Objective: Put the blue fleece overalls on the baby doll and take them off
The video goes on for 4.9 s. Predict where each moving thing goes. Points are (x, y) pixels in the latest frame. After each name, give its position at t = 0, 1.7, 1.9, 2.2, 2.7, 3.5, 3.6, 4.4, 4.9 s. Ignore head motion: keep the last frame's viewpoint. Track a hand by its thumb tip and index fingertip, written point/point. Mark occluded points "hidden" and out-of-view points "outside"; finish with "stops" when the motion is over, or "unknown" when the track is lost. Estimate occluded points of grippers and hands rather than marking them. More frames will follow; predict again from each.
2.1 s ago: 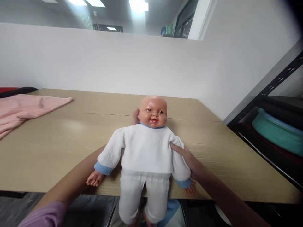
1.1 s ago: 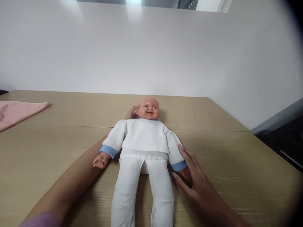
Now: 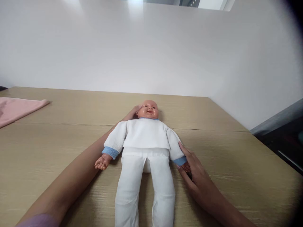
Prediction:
baby doll in white top: (146, 149) (145, 164) stops
blue fleece overalls: outside outside outside outside outside hidden hidden (159, 185) (160, 193)

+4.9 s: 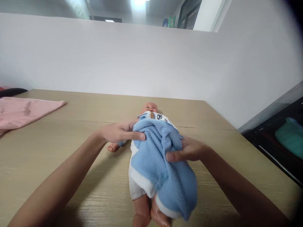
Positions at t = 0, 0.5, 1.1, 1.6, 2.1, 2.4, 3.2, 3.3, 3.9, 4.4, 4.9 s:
blue fleece overalls: (161, 158) (160, 154) (157, 210) (154, 186) (148, 215) (148, 214) (148, 209) (147, 202) (153, 185) (160, 191) (163, 181)
left hand: (149, 140)/(145, 142) (141, 167)/(142, 160) (144, 205)/(144, 199) (144, 179)/(144, 173) (135, 207)/(137, 194) (133, 202)/(138, 197) (130, 202)/(128, 181) (129, 193)/(130, 176) (129, 188)/(132, 174) (145, 163)/(145, 154) (169, 153)/(168, 145)
right hand: (167, 165)/(150, 147) (168, 158)/(153, 151) (170, 213)/(164, 207) (161, 179)/(158, 173) (153, 207)/(150, 204) (152, 209)/(145, 192) (149, 208)/(144, 192) (149, 202)/(147, 192) (163, 176)/(157, 152) (173, 179)/(164, 162) (173, 182)/(166, 173)

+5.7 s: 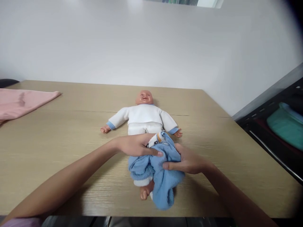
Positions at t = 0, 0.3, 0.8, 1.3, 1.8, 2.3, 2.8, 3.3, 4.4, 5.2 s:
blue fleece overalls: (156, 165) (159, 166) (162, 163) (158, 162) (158, 163) (162, 174) (162, 176) (159, 173) (158, 161) (150, 158)
left hand: (165, 156)/(164, 153) (159, 172)/(169, 162) (153, 169)/(162, 163) (154, 164)/(158, 164) (158, 167)/(164, 160) (164, 167)/(161, 154) (158, 173)/(160, 154) (160, 176)/(164, 152) (157, 172)/(162, 153) (135, 157)/(141, 144)
right hand: (164, 166)/(160, 157) (169, 153)/(162, 153) (178, 146)/(165, 146) (182, 170)/(165, 168) (165, 189)/(161, 160) (170, 182)/(176, 165) (177, 184)/(179, 178) (169, 181)/(171, 171) (171, 169)/(176, 153) (171, 147)/(167, 143)

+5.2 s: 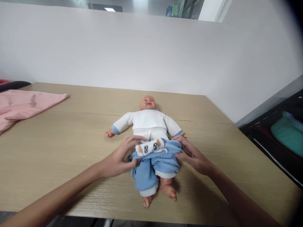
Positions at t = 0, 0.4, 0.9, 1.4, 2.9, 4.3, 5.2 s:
baby doll in white top: (150, 129) (150, 129) (150, 129) (150, 129) (151, 135) (150, 133) (150, 137)
blue fleece overalls: (154, 161) (153, 156) (149, 154) (149, 148) (153, 154) (151, 150) (150, 154)
left hand: (140, 159)/(145, 147) (140, 147)/(138, 143) (135, 135)/(133, 136) (141, 124)/(139, 125) (135, 138)/(137, 136) (135, 129)/(137, 127) (130, 149)/(136, 133)
right hand: (175, 151)/(171, 147) (168, 140)/(165, 139) (167, 142)/(168, 144) (158, 130)/(160, 129) (169, 141)/(164, 134) (169, 132)/(162, 130) (167, 150)/(163, 136)

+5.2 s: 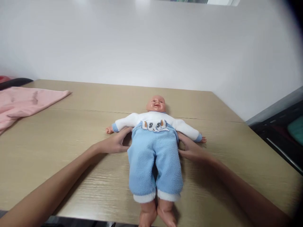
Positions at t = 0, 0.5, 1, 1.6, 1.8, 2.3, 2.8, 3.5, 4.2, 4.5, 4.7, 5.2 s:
baby doll in white top: (155, 135) (159, 128) (158, 132) (158, 133) (158, 133) (158, 133) (158, 134) (157, 135) (156, 131) stops
blue fleece overalls: (155, 153) (159, 143) (158, 149) (158, 150) (158, 150) (157, 150) (157, 149) (155, 149) (154, 148) (156, 147) stops
left hand: (134, 148)/(139, 131) (138, 132)/(138, 134) (134, 129)/(138, 127) (142, 119)/(141, 125) (142, 123)/(143, 126) (135, 120)/(137, 120) (135, 122)/(136, 122) (127, 118)/(130, 117) (136, 112)/(136, 116) (142, 111)/(140, 114) (144, 113)/(141, 114) (150, 107)/(150, 108)

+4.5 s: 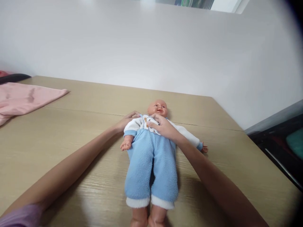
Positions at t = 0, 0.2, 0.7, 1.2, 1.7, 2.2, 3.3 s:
left hand: (141, 116)/(139, 118) (142, 118)/(140, 118) (149, 112)/(149, 113) (153, 113)/(153, 113) (181, 131)/(180, 130) (177, 136)/(179, 133) (176, 125)/(172, 124)
right hand: (147, 122)/(149, 121) (148, 122)/(151, 120) (154, 124)/(158, 124) (186, 144)/(187, 133) (194, 133)/(201, 123) (177, 138)/(175, 128) (179, 128)/(178, 130)

